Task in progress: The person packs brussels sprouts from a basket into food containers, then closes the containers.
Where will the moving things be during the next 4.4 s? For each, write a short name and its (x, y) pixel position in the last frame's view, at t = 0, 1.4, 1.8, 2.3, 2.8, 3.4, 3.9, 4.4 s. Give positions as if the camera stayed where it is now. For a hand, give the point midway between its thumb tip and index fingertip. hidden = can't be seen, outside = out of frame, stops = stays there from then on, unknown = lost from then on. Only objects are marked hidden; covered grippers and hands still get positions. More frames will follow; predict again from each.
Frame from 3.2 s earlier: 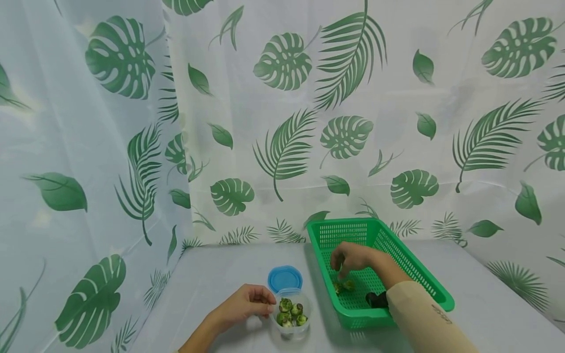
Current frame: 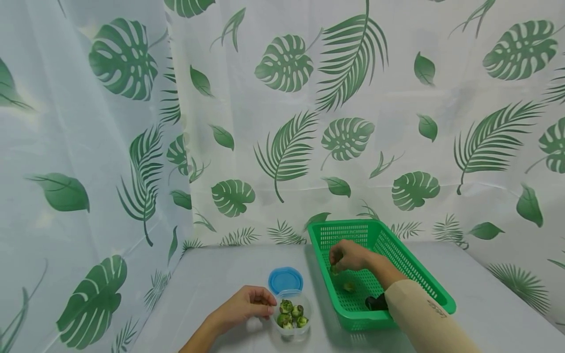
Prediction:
green brussels sprout half: (333, 269) (327, 249) (324, 243) (320, 236) (312, 228) (298, 230) (292, 236) (289, 242)
right hand: (343, 268) (335, 249) (334, 243) (328, 234) (323, 229) (309, 231) (304, 237) (302, 241)

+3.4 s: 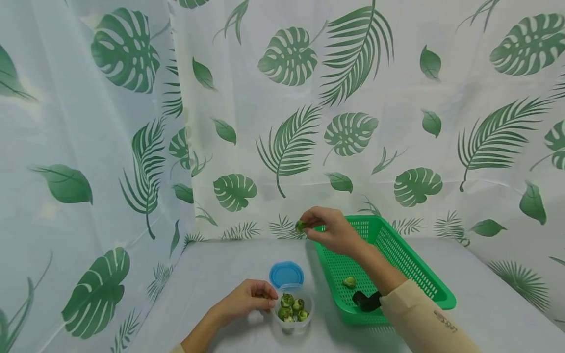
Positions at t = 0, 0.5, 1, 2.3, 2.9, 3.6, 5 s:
green brussels sprout half: (300, 226) (294, 232) (291, 237) (294, 258) (293, 271) (293, 282) (295, 306)
right hand: (311, 226) (306, 232) (304, 236) (307, 258) (305, 272) (305, 281) (305, 303)

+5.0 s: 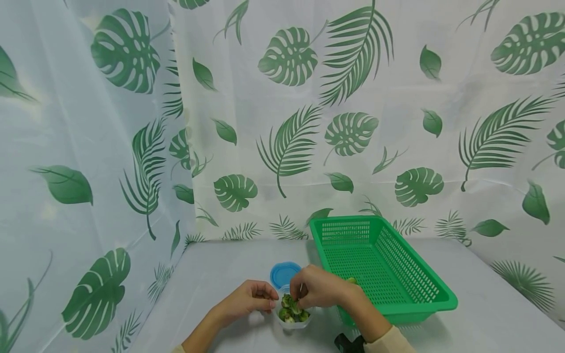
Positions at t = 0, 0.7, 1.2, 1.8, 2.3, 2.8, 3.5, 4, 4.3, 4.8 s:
right hand: (306, 303) (306, 311) (306, 314) (305, 313) (297, 286) (298, 271) (300, 264) (302, 253) (306, 246) (315, 238)

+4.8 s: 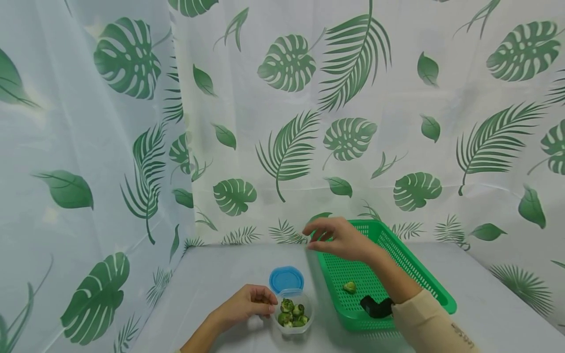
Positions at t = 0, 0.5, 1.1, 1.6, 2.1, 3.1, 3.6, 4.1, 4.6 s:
right hand: (314, 241) (326, 237) (334, 236) (339, 238) (342, 242) (345, 255) (348, 267) (352, 273) (356, 281)

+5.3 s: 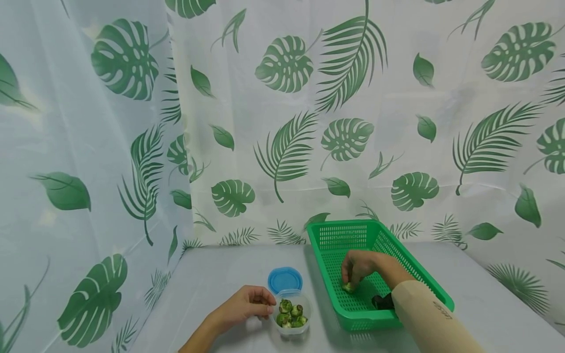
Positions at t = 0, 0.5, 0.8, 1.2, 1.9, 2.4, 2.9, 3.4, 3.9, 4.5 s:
pale green brussels sprout half: (348, 286) (349, 287) (348, 286) (349, 286) (344, 278) (340, 267) (334, 252) (331, 243) (326, 236) (317, 229)
right hand: (358, 286) (358, 285) (358, 285) (358, 285) (354, 278) (349, 267) (342, 252) (340, 245) (334, 237) (326, 232)

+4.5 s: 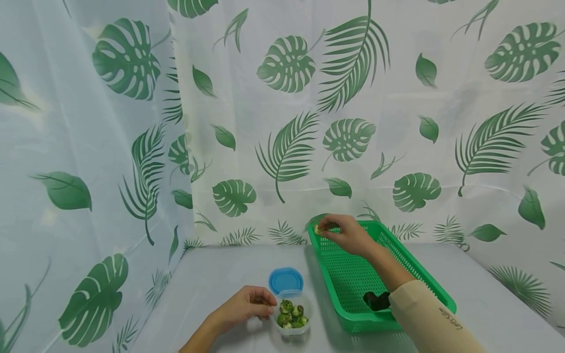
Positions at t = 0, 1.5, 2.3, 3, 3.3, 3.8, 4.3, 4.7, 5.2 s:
pale green brussels sprout half: (318, 229) (293, 239) (284, 249) (283, 259) (283, 264) (284, 274) (285, 281) (287, 288) (288, 298)
right hand: (328, 232) (305, 242) (297, 252) (295, 262) (295, 266) (295, 275) (297, 283) (297, 289) (299, 298)

